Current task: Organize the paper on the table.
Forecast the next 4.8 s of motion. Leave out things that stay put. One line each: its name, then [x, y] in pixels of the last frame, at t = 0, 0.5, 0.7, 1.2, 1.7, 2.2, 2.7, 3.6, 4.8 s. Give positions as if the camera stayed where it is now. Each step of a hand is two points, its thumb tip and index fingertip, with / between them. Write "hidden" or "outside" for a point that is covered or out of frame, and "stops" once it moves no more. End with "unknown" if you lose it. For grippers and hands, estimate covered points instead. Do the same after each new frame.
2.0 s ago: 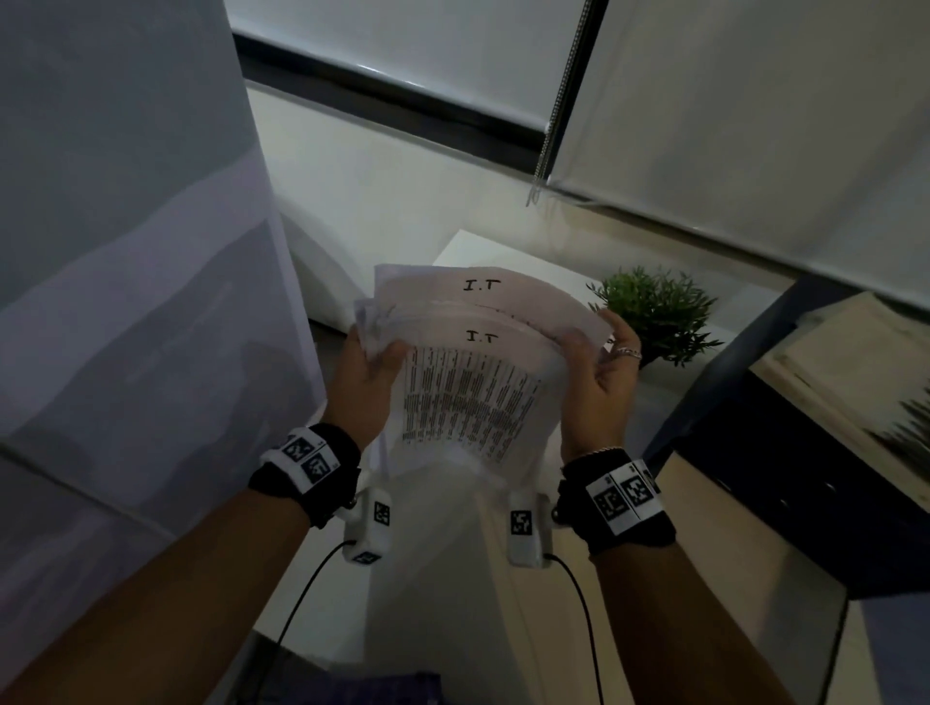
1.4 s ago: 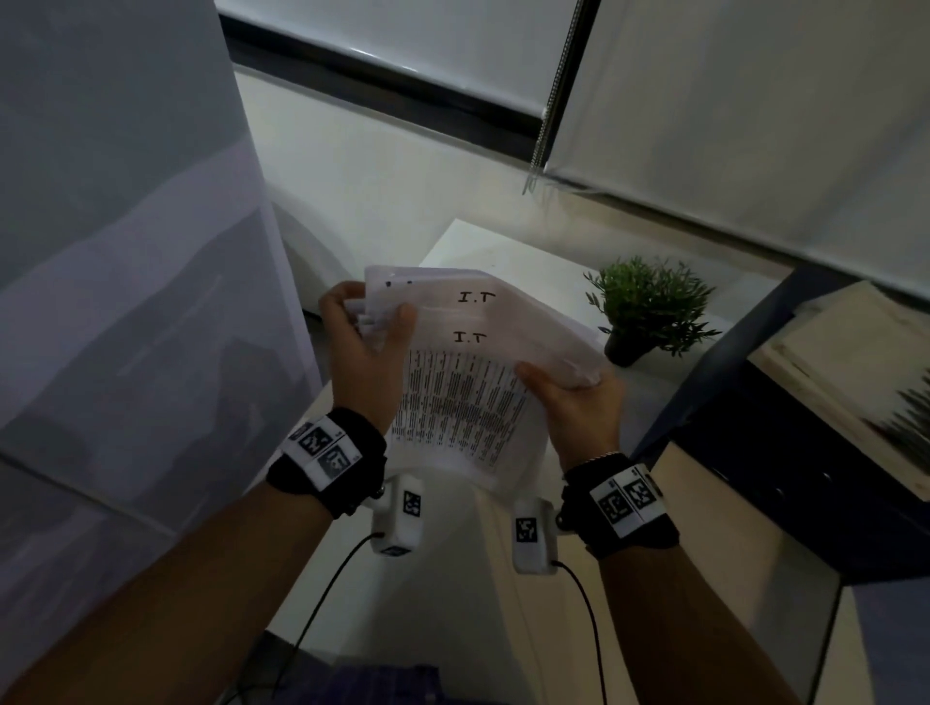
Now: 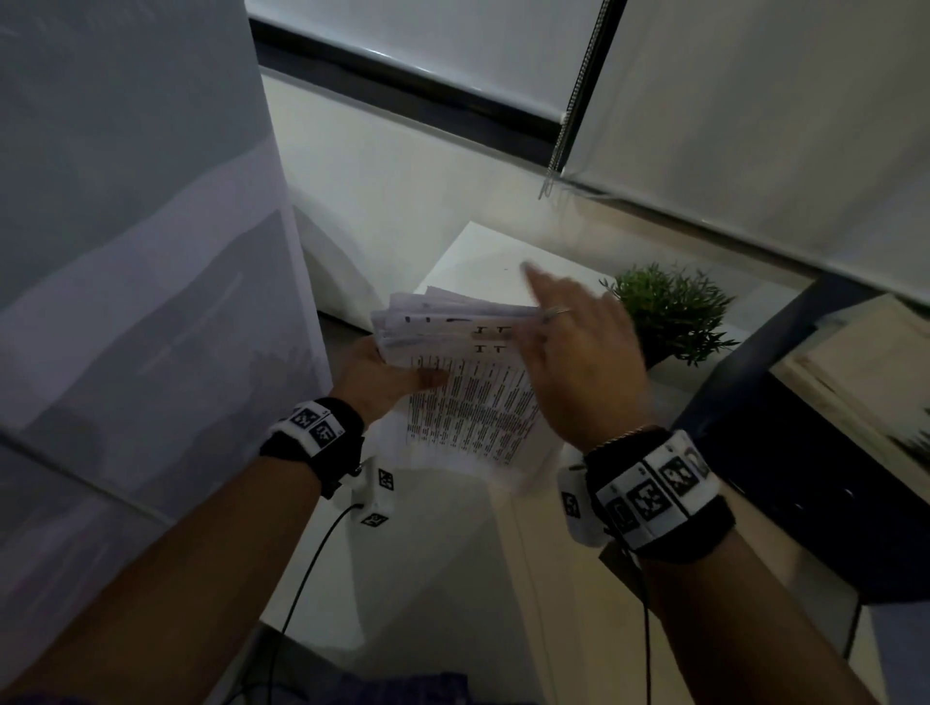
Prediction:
stack of printed white papers: [465, 385] [475, 394] [490, 361] [496, 370] [489, 391] [490, 386] [468, 396] [500, 366] [506, 383]
left hand: [443, 374]/[437, 341] [444, 352]/[439, 332] [441, 314]/[427, 290] [456, 356]/[443, 332] [463, 381]/[452, 338] [471, 377]/[454, 343] [464, 378]/[461, 354] [457, 356]/[423, 318] [457, 337]/[442, 326]
right hand: [516, 321]/[526, 271] [516, 386]/[579, 293] [551, 348]/[601, 310] [555, 360]/[569, 346] [599, 324]/[600, 322] [594, 312]/[599, 292] [481, 373]/[488, 308] [550, 367]/[571, 346] [638, 354]/[627, 333]

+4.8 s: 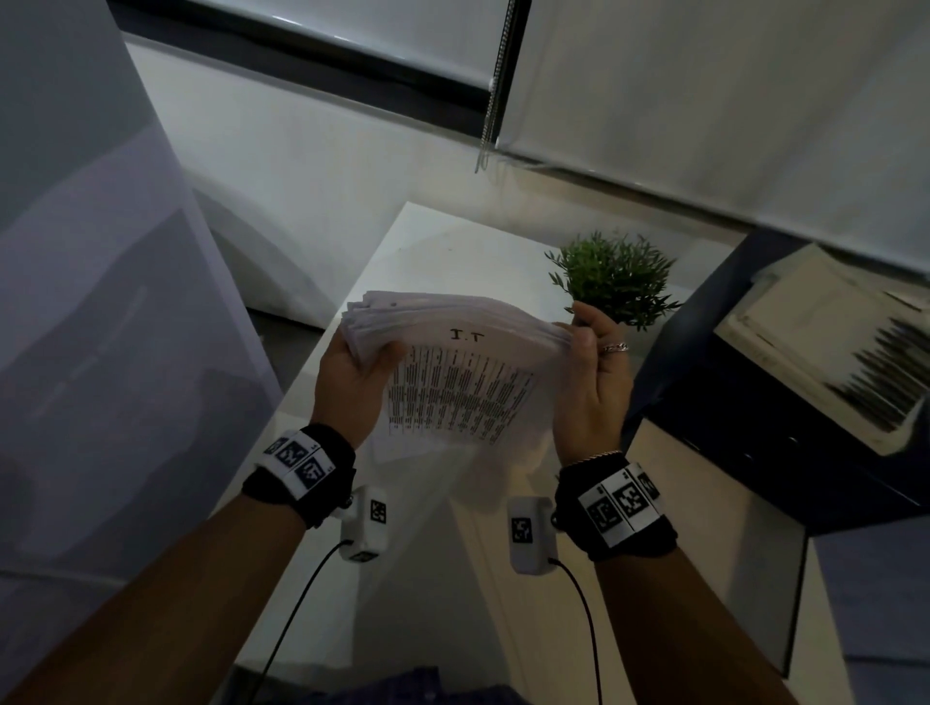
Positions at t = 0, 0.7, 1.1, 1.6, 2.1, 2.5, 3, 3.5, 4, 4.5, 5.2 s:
stack of printed white papers: [458, 378] [452, 377] [461, 378] [455, 391] [450, 377] [445, 398] [442, 396] [444, 388] [448, 382] [461, 382] [451, 309]
left hand: [400, 335]/[383, 323] [387, 282]/[391, 295] [415, 331]/[371, 279] [422, 367]/[403, 342] [399, 321]/[369, 309] [369, 301]/[376, 307] [350, 295]/[351, 295] [412, 366]/[378, 324] [404, 365]/[372, 325] [461, 350]/[419, 223] [350, 331]/[348, 322]
right hand: [589, 333]/[576, 312] [512, 371]/[532, 350] [530, 354]/[538, 339] [552, 330]/[557, 324] [520, 366]/[540, 338] [504, 385]/[520, 361] [497, 384]/[512, 350] [487, 388]/[516, 346] [488, 394]/[502, 376] [497, 373]/[506, 371] [513, 342]/[539, 363]

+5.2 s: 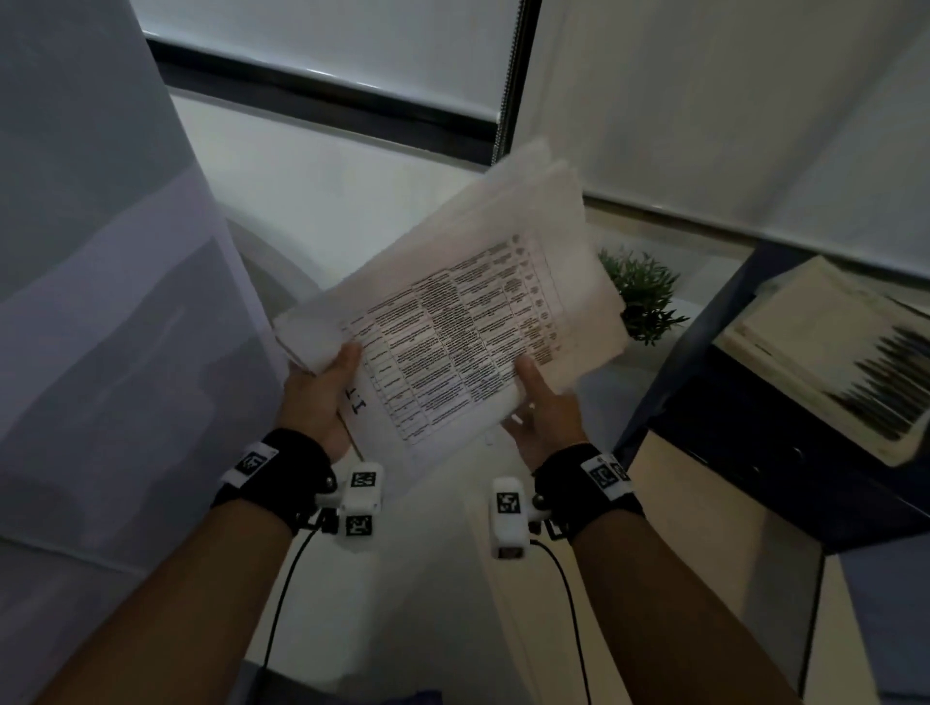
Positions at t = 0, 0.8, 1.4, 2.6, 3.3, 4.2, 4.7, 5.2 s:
stack of printed white papers: [453, 323] [472, 413] [459, 387] [461, 402] [469, 406] [475, 406] [472, 401] [468, 409]
left hand: [358, 343]/[359, 336] [423, 387]/[399, 352] [393, 346]/[377, 321] [395, 368]/[385, 319] [418, 371]/[409, 338] [437, 365]/[430, 348] [428, 378]/[404, 349] [424, 392]/[401, 361]
right hand: [511, 353]/[543, 375] [521, 415]/[522, 410] [522, 388]/[533, 360] [542, 361]/[558, 349] [575, 355]/[579, 356] [537, 393]/[565, 368] [511, 400]/[537, 366] [551, 351]/[566, 346]

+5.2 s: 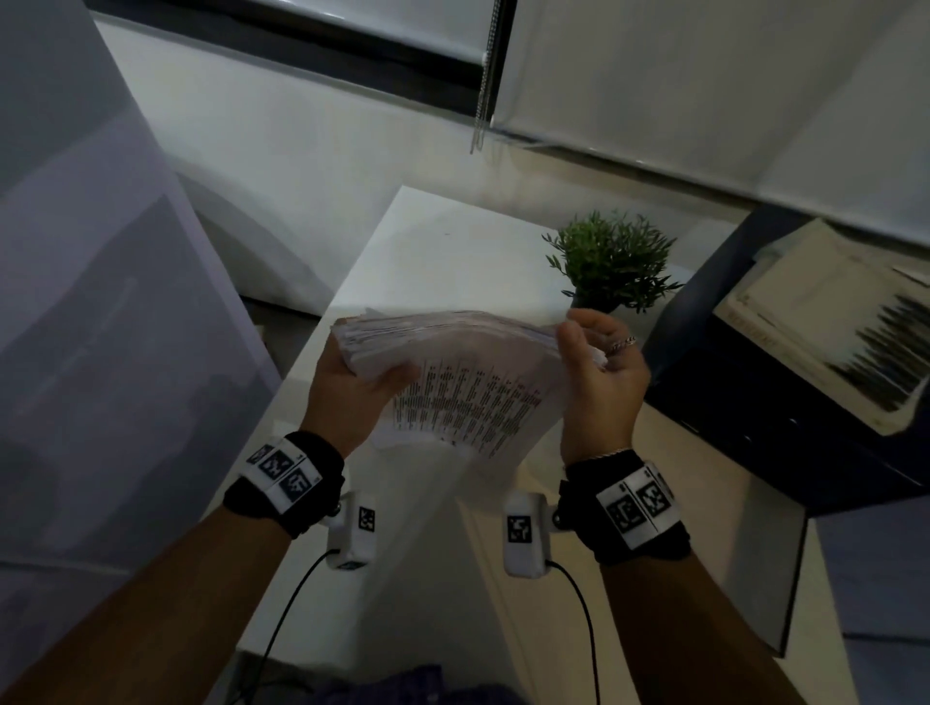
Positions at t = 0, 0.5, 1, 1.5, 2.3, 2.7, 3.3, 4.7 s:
stack of printed white papers: [462, 388] [468, 383] [464, 375] [462, 367] [452, 366] [454, 361] [450, 354] [444, 337]
left hand: [412, 370]/[387, 336] [415, 359]/[397, 328] [417, 342]/[378, 307] [426, 366]/[410, 338] [411, 385]/[396, 354] [418, 377]/[402, 345] [418, 361]/[387, 322] [406, 322]/[391, 312]
right hand: [553, 327]/[569, 321] [606, 320]/[601, 301] [516, 382]/[562, 328] [500, 366]/[540, 339] [487, 373]/[552, 344] [474, 367]/[521, 336] [478, 376]/[524, 343] [494, 354]/[516, 328]

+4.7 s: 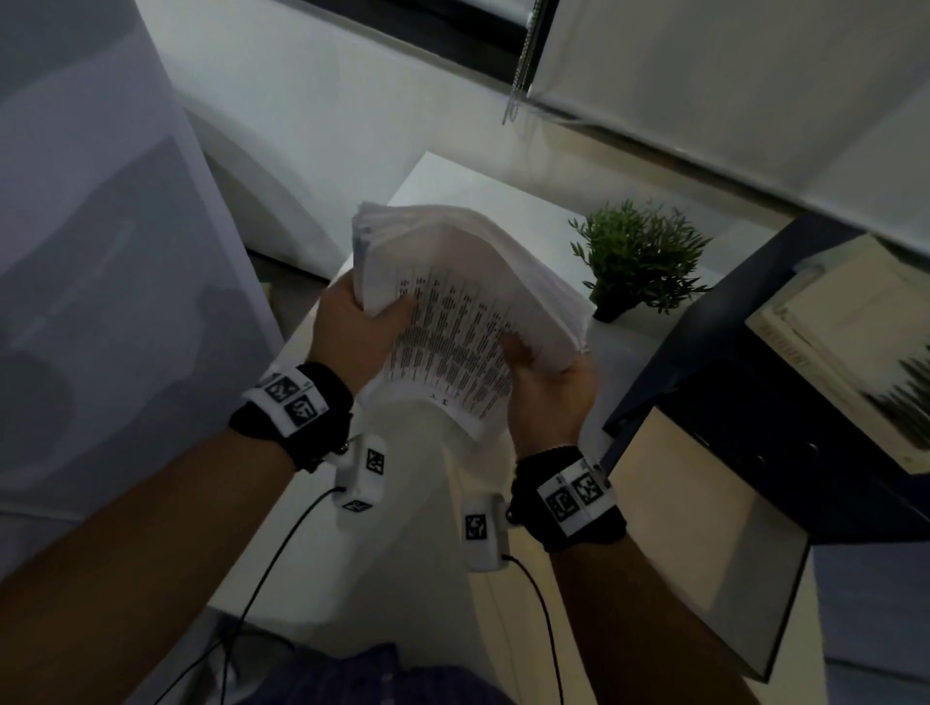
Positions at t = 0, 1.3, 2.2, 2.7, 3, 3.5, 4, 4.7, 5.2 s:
stack of printed white papers: [456, 320] [445, 312] [463, 330] [465, 322] [463, 334] [470, 333] [486, 320] [489, 360] [486, 352]
left hand: [417, 299]/[402, 287] [408, 319]/[397, 292] [396, 253]/[380, 204] [422, 304]/[405, 283] [406, 315]/[392, 292] [369, 263]/[395, 245] [449, 284]/[432, 256] [415, 236]/[433, 249] [402, 226]/[427, 226]
right hand: [507, 343]/[534, 318] [461, 365]/[511, 339] [509, 354]/[528, 333] [512, 364]/[525, 340] [504, 374]/[526, 349] [511, 365]/[541, 333] [543, 339]/[558, 315] [589, 315]/[611, 292] [533, 346]/[561, 319]

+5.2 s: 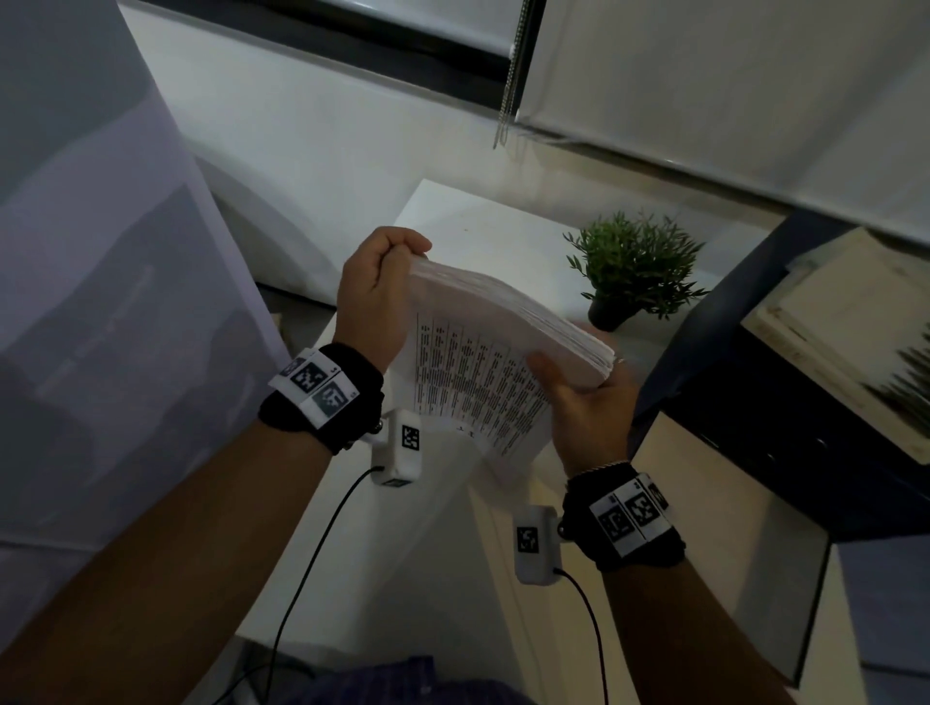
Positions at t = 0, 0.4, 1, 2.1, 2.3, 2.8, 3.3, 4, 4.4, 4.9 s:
stack of printed white papers: [487, 366] [493, 375] [463, 352] [449, 402] [450, 401] [441, 410] [466, 409] [428, 374] [481, 316] [461, 378]
left hand: [400, 253]/[424, 251] [475, 322]/[468, 293] [362, 306]/[360, 297] [399, 389]/[385, 354] [391, 372]/[386, 362] [404, 402]/[394, 376] [428, 401]/[421, 367] [388, 360]/[380, 346] [407, 357]/[402, 333] [388, 288]/[388, 278]
right hand: [533, 358]/[558, 331] [532, 370]/[544, 349] [548, 359]/[566, 374] [512, 409]/[531, 348] [521, 382]/[518, 371] [488, 413]/[484, 348] [527, 412]/[549, 348] [535, 361]/[640, 322] [532, 347]/[543, 321] [561, 321]/[561, 308]

